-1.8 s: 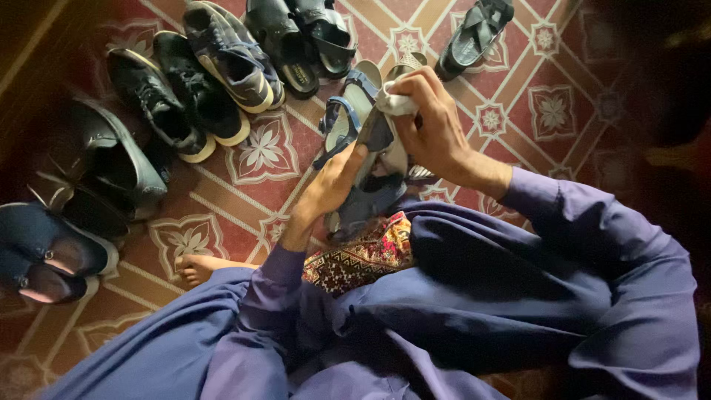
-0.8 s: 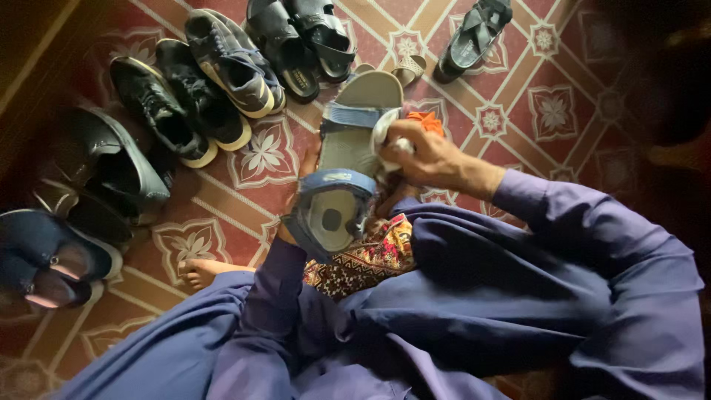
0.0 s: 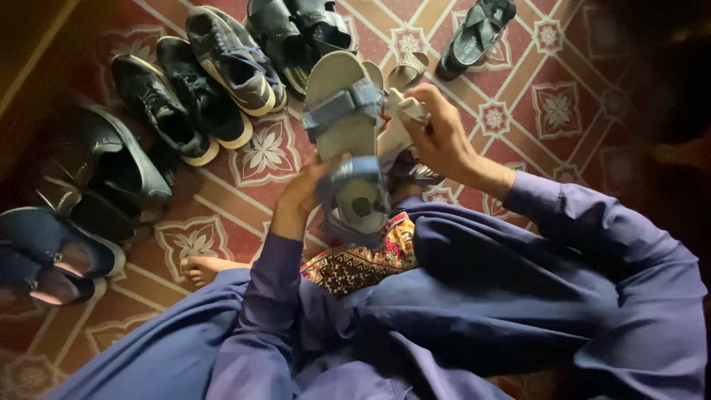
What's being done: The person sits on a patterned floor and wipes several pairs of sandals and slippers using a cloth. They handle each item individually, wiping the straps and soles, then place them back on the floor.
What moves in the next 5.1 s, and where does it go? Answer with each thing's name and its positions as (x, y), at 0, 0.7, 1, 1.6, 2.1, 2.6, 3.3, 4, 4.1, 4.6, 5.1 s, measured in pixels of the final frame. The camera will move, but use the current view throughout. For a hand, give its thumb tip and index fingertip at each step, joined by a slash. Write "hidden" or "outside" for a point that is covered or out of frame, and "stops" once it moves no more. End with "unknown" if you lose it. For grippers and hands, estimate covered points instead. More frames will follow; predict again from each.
blue-strapped grey sandal: (348, 144) (307, 133) (354, 151) (294, 124) (317, 134) (309, 117) (307, 118) (374, 130) (384, 135) (347, 143) (378, 158)
white and purple cloth: (400, 124) (383, 180) (392, 118) (385, 189) (380, 161) (386, 155) (377, 175) (385, 134) (396, 154) (411, 136) (400, 125)
left hand: (340, 157)/(343, 146) (280, 146)/(296, 134) (350, 153)/(355, 148) (275, 123)/(300, 121) (297, 130)/(321, 125) (306, 131)/(320, 122) (330, 137)/(310, 111) (390, 186)/(359, 126) (382, 186)/(361, 122) (363, 167)/(351, 147) (377, 200)/(383, 148)
right hand: (402, 125)/(402, 105) (386, 207)/(374, 199) (390, 130)/(391, 106) (390, 201)/(381, 191) (380, 186)/(357, 154) (386, 174)/(383, 147) (386, 171)/(378, 153) (377, 181)/(366, 167) (381, 198)/(363, 184) (432, 114)/(427, 98) (404, 105)/(401, 80)

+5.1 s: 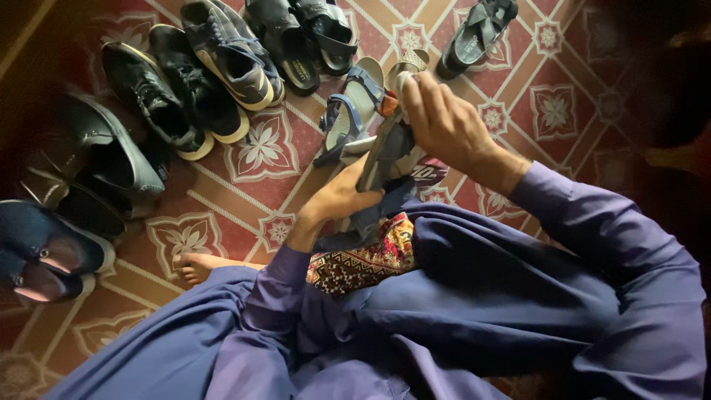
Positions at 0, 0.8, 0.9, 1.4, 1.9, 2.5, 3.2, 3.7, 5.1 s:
blue-strapped grey sandal: (386, 156) (381, 159) (376, 157) (357, 134) (311, 117) (357, 110) (341, 109) stops
white and purple cloth: (408, 122) (428, 138) (427, 138) (399, 134) (395, 185) (415, 176) (421, 153) (419, 154) (448, 103)
black cross-strap slipper: (480, 32) (480, 32) (480, 32) (480, 32) (480, 32) (480, 32) (480, 32) (474, 33) (486, 13)
left hand: (381, 197)/(388, 145) (374, 193)/(375, 143) (376, 185)/(382, 164) (339, 147)/(342, 135) (302, 120)/(296, 116) (350, 90)/(342, 79) (447, 69)/(451, 54) (444, 83)/(444, 62) (415, 120)/(409, 69)
right hand: (412, 101)/(411, 76) (425, 95)/(431, 112) (425, 94)/(432, 114) (406, 141)/(387, 101) (432, 192)/(429, 189) (457, 186)/(460, 189) (432, 155)/(434, 160) (432, 152)/(426, 155) (462, 73)/(472, 51)

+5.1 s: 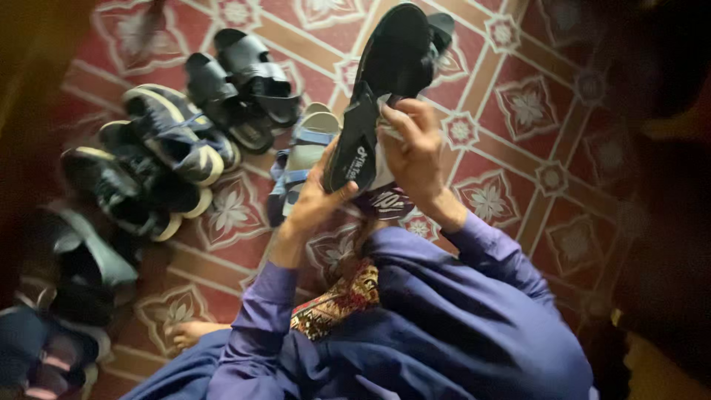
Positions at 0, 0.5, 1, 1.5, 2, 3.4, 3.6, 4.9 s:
white and purple cloth: (386, 167) (331, 237) (323, 246) (301, 215) (342, 228) (350, 250) (351, 250) (340, 222)
black cross-strap slipper: (380, 98) (233, 185) (261, 183) (324, 176) (292, 204) (299, 186) (313, 181) (260, 230)
left hand: (358, 187)/(345, 134) (282, 266)/(244, 193) (275, 232)/(265, 185) (344, 264)/(306, 195) (317, 297)/(287, 202) (275, 215)/(308, 197) (290, 207)/(313, 197) (218, 226)/(240, 187)
right hand: (393, 132)/(394, 114) (331, 205)/(318, 188) (332, 244)/(305, 237) (312, 250)/(307, 249) (319, 245)/(336, 198) (334, 259)/(351, 241) (337, 258)/(354, 241) (335, 186)/(351, 181)

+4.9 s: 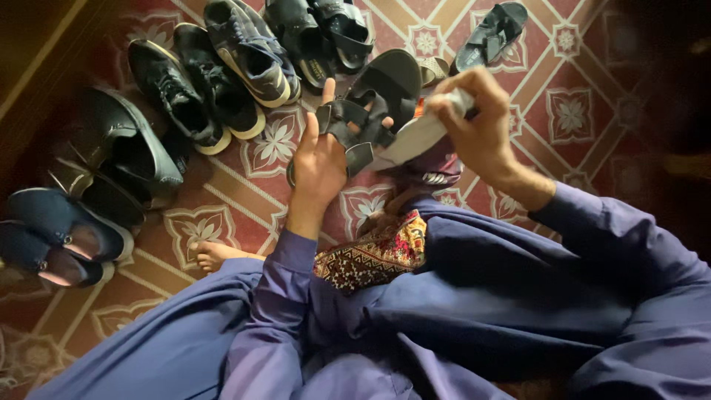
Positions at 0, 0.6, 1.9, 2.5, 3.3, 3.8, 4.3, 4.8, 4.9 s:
white and purple cloth: (422, 136) (426, 124) (389, 138) (429, 122) (436, 104) (419, 124) (392, 146) (400, 145) (398, 145)
black cross-strap slipper: (361, 114) (371, 130) (354, 133) (367, 129) (368, 124) (350, 100) (369, 108) (368, 107) (378, 105)
left hand: (307, 111)/(332, 83) (324, 118)/(371, 97) (389, 198)/(375, 168) (349, 176)/(368, 126) (332, 163)/(359, 105) (296, 133)/(313, 76) (298, 132)/(332, 78) (294, 115)/(343, 81) (301, 114)/(356, 81)
right hand: (432, 98)/(446, 97) (429, 119)/(427, 108) (406, 161)/(381, 141) (443, 95)/(440, 76) (438, 89)/(435, 74) (440, 118)/(437, 116) (407, 172)/(400, 159) (421, 133)/(427, 117) (409, 143)/(418, 131)

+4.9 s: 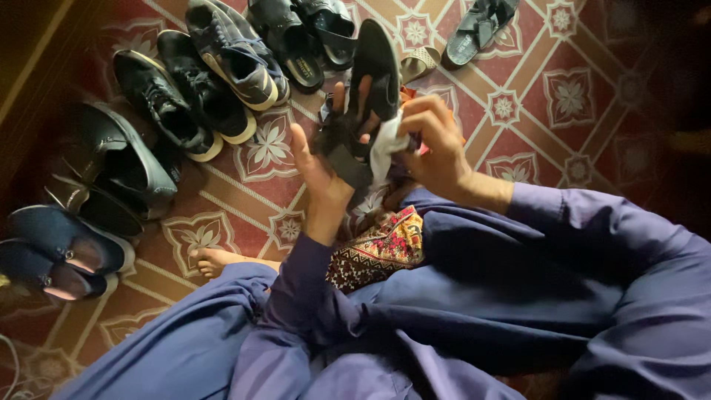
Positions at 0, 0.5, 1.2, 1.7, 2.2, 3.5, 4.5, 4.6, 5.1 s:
white and purple cloth: (387, 144) (385, 148) (388, 153) (403, 168) (419, 172) (375, 162) (412, 133) (407, 129) (386, 167)
black cross-strap slipper: (362, 106) (362, 98) (358, 82) (371, 83) (348, 107) (325, 118) (376, 122) (366, 121) (350, 118)
left hand: (286, 121)/(338, 83) (285, 113)/(333, 73) (281, 91)/(325, 54) (353, 92)/(361, 78) (340, 147)/(324, 109) (298, 130)/(339, 117) (340, 129)/(384, 130) (330, 123)/(373, 119) (336, 126)/(359, 136)
right hand: (398, 141)/(405, 129) (410, 140)/(404, 132) (385, 197)/(371, 183) (381, 167)/(373, 150) (400, 164)/(378, 154) (377, 175)/(368, 157) (411, 116)/(408, 105) (408, 122)/(406, 111) (389, 221)/(374, 214)

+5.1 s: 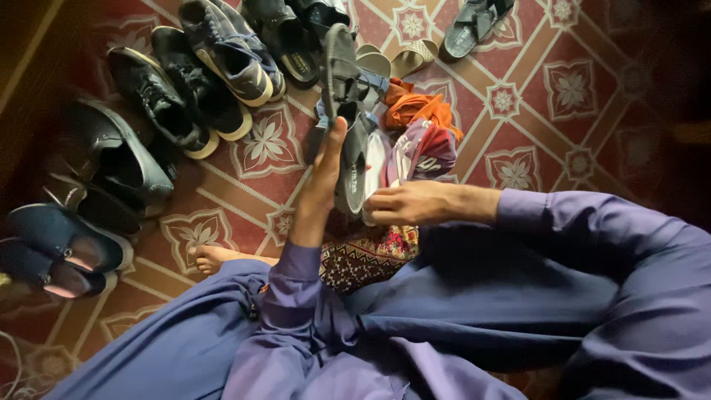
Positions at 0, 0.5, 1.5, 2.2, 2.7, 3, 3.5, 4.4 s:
white and purple cloth: (383, 167) (414, 102) (397, 134) (431, 98) (408, 135) (403, 138) (395, 149) (405, 162)
black cross-strap slipper: (347, 118) (355, 137) (391, 124) (393, 146) (357, 113) (352, 105) (295, 93) (365, 100)
left hand: (332, 126)/(356, 136) (363, 150)/(352, 112) (387, 189)/(376, 122) (385, 187)/(384, 132) (347, 140)/(361, 129) (339, 125)/(351, 121) (304, 110)/(307, 102) (396, 135)/(352, 104)
right hand: (387, 221)/(372, 214) (423, 91)/(430, 67) (388, 183)/(358, 170) (434, 77)/(432, 61) (410, 127)/(394, 107) (397, 116)/(389, 115) (391, 132)/(393, 138) (388, 160)/(377, 163)

